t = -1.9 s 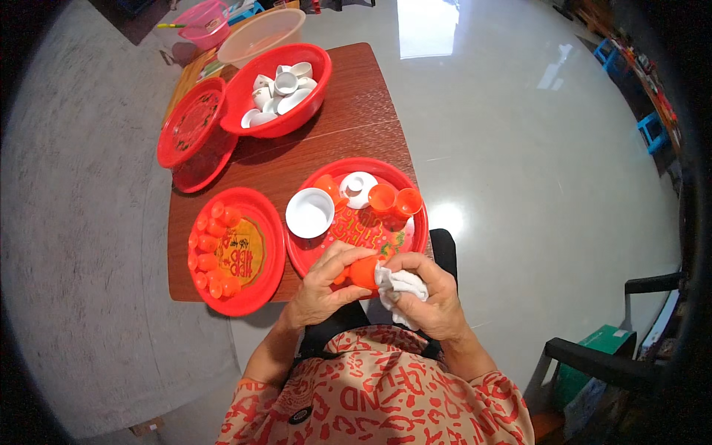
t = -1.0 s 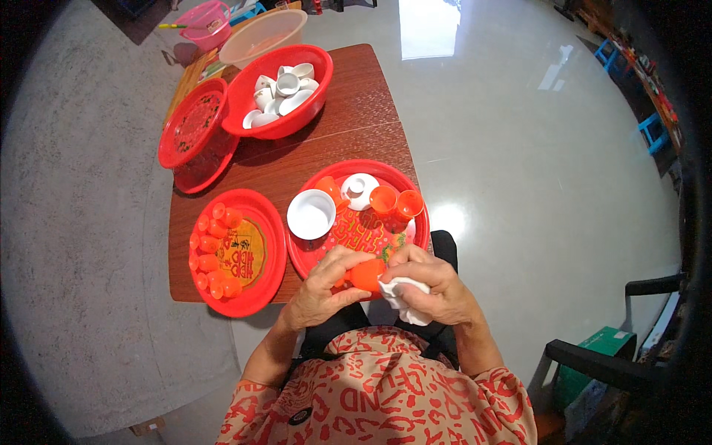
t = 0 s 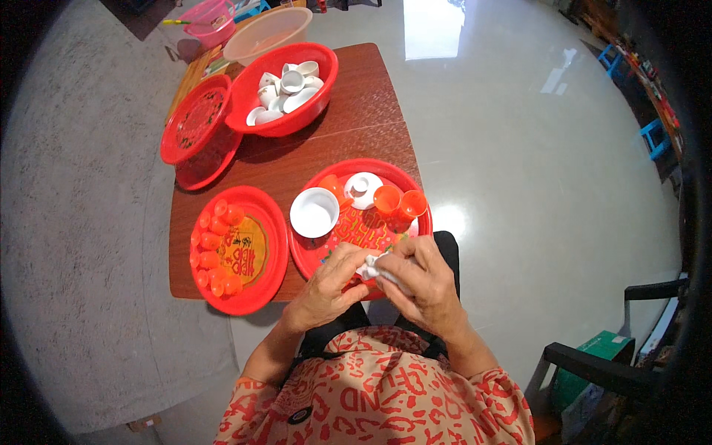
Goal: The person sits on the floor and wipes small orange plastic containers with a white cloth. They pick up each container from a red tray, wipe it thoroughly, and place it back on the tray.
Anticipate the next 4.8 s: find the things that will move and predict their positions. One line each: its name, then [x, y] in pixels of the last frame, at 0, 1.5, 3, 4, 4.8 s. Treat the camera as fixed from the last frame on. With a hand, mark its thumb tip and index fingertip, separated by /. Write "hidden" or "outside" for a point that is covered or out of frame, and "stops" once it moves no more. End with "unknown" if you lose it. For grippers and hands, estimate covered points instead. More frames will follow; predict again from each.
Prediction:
orange plastic goblet: [358, 278] [362, 248] [368, 257] [357, 272] [353, 272]
white cloth: [380, 270] [395, 259] [416, 247] [369, 281] [379, 280]
left hand: [367, 286]/[375, 252] [369, 271]/[367, 262] [360, 270]/[364, 259] [360, 283]/[366, 268] [358, 282]/[364, 265]
right hand: [384, 279]/[383, 261] [385, 254]/[388, 236] [415, 241]/[423, 211] [374, 290]/[362, 274] [378, 283]/[365, 265]

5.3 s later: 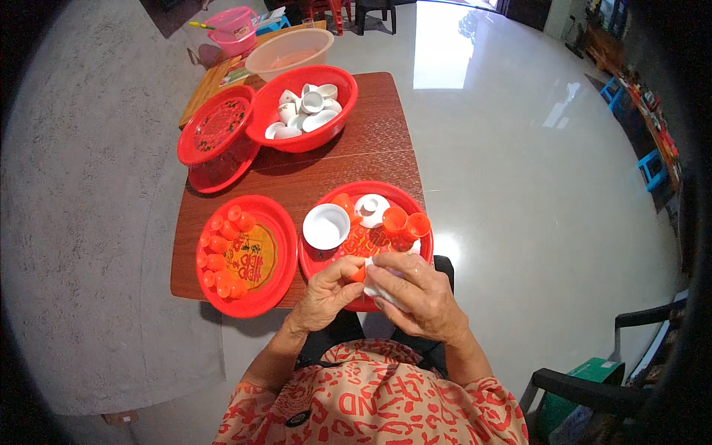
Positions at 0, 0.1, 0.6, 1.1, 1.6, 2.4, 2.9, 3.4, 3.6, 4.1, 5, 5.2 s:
orange plastic goblet: [359, 275] [361, 276] [370, 283] [369, 282] [361, 279] [376, 291] [374, 285] [361, 278] [369, 284] [363, 279] [356, 279] [359, 275]
white cloth: [383, 286] [384, 285] [405, 296] [400, 296] [392, 291] [407, 283] [405, 278] [389, 289] [397, 277] [391, 279] [395, 292] [411, 280]
left hand: [365, 289]/[368, 275] [363, 290]/[368, 278] [360, 296]/[364, 278] [368, 300]/[374, 287] [355, 295]/[356, 278] [365, 305]/[372, 288] [362, 303]/[359, 292] [361, 294]/[368, 277] [360, 297]/[365, 285] [358, 293]/[363, 279] [337, 287]/[344, 269] [342, 289]/[350, 272]
right hand: [382, 296]/[375, 271] [387, 294]/[379, 271] [398, 298]/[393, 283] [389, 298]/[391, 283] [383, 304]/[384, 257] [393, 285]/[392, 268] [392, 279]/[393, 261] [384, 297]/[374, 274] [388, 280]/[379, 260] [384, 286]/[375, 265] [391, 301]/[374, 283] [413, 287]/[402, 268]

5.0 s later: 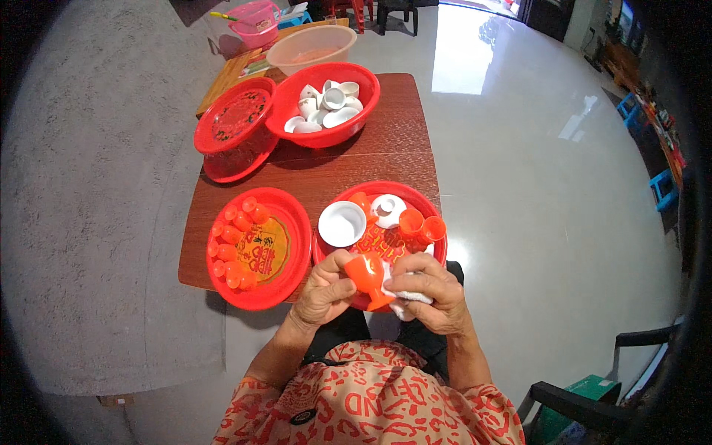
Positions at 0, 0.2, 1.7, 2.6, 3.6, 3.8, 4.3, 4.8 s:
orange plastic goblet: [369, 278] [373, 274] [367, 242] [374, 237] [374, 269] [381, 281] [382, 279] [382, 274]
white cloth: [407, 294] [425, 283] [404, 262] [396, 271] [402, 277] [412, 266] [404, 269] [408, 272]
left hand: [350, 286]/[358, 268] [355, 288]/[364, 271] [358, 249]/[361, 244] [359, 242]/[376, 229] [363, 273]/[372, 261] [363, 282]/[375, 269] stops
right hand: [402, 302]/[388, 283] [425, 290]/[417, 270] [390, 278]/[382, 260] [386, 262]/[398, 245] [408, 286]/[393, 275] [414, 275]/[399, 259] [408, 270]/[393, 253] [414, 285]/[397, 279]

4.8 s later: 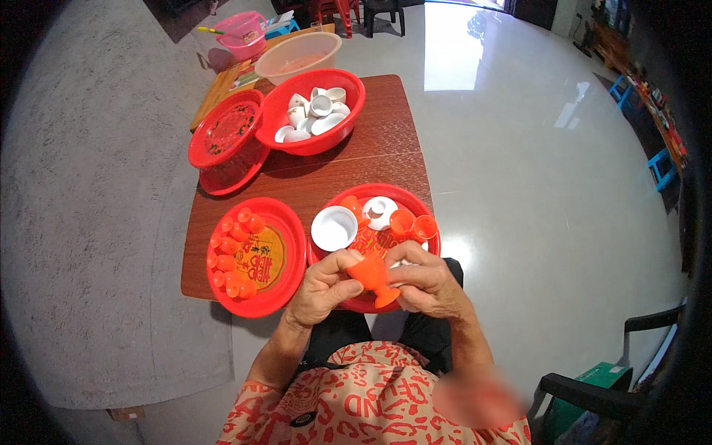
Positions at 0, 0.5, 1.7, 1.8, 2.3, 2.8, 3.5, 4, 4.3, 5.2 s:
orange plastic goblet: [372, 276] [364, 239] [357, 241] [351, 242] [353, 249] [351, 251] [353, 250] [376, 283] [378, 271] [352, 250]
white cloth: [399, 273] [392, 284] [387, 281] [412, 267] [387, 277] [385, 278] [403, 289] [397, 268] [410, 265] [381, 266]
left hand: [360, 285]/[366, 274] [353, 251]/[350, 240] [341, 247]/[349, 234] [341, 252]/[344, 237] [346, 255]/[349, 244] [345, 257]/[349, 245] [353, 263]/[353, 249] [375, 298]/[381, 271] [373, 285]/[376, 257] [333, 243]/[360, 216]
right hand: [407, 285]/[388, 279] [392, 252]/[377, 237] [383, 286]/[386, 267] [405, 270]/[410, 251] [388, 289]/[375, 262] [393, 291]/[376, 269] [401, 293]/[391, 273] [395, 273]/[380, 251] [397, 265]/[389, 246] [376, 265]/[371, 239]

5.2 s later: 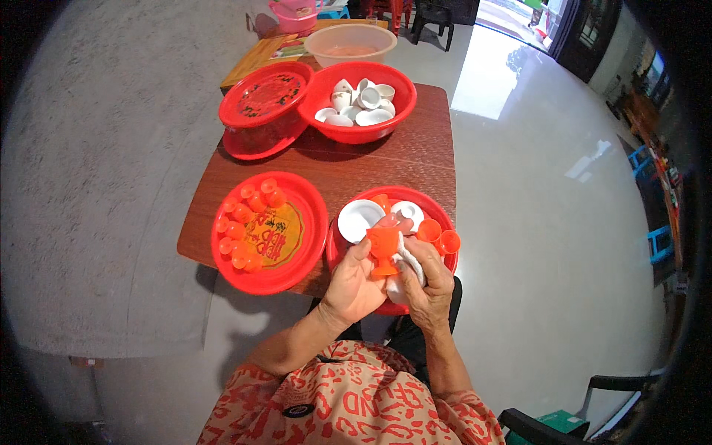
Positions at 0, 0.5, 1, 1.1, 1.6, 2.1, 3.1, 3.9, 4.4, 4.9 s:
orange plastic goblet: [383, 248] [377, 250] [375, 244] [375, 242] [376, 253] [357, 243] [284, 266] [272, 264] stops
white cloth: [405, 269] [427, 275] [390, 271] [390, 276] [392, 284] [393, 269] [418, 284] stops
left hand: [367, 237]/[396, 217] [359, 234]/[396, 227] [355, 232]/[392, 224] [355, 232]/[393, 225] [355, 236]/[390, 229] [339, 229]/[372, 229] [285, 280]/[267, 262] [275, 277]/[260, 259] [276, 280]/[254, 254] [296, 277]/[275, 249]
right hand: [400, 267]/[403, 242] [421, 280]/[419, 256] [392, 280]/[391, 252] [393, 288]/[386, 260] [389, 288]/[385, 267] [390, 290]/[395, 262] [298, 279]/[293, 250] [283, 280]/[283, 253] [286, 280]/[288, 254] [345, 289]/[349, 269]

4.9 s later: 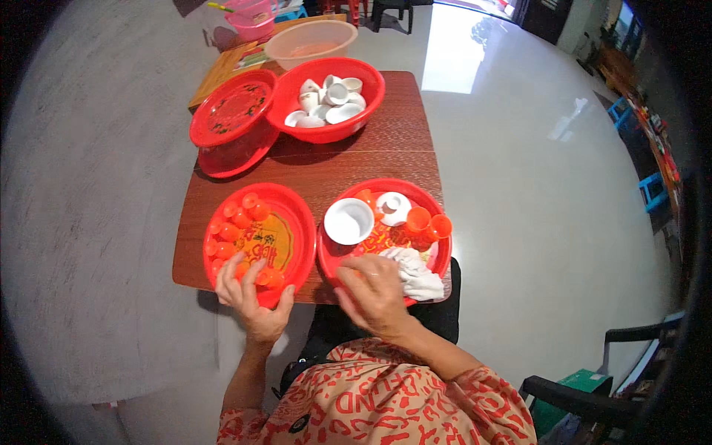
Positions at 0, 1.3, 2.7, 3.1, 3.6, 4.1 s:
white cloth: [414, 274] [414, 274] [418, 264] [426, 249] [410, 276] [409, 280]
orange plastic goblet: [438, 228] [419, 262] [389, 247] [389, 254] [383, 261] [388, 267]
left hand: [292, 287]/[266, 263] [393, 268]/[399, 233] [385, 265]/[380, 226] [376, 269]/[380, 236] [363, 249]/[379, 241] [370, 254]/[380, 253]
right hand: [343, 291]/[344, 271] [411, 275]/[432, 243] [412, 264]/[422, 241] [430, 261]/[433, 241] [410, 284]/[404, 263] [407, 280]/[404, 270]

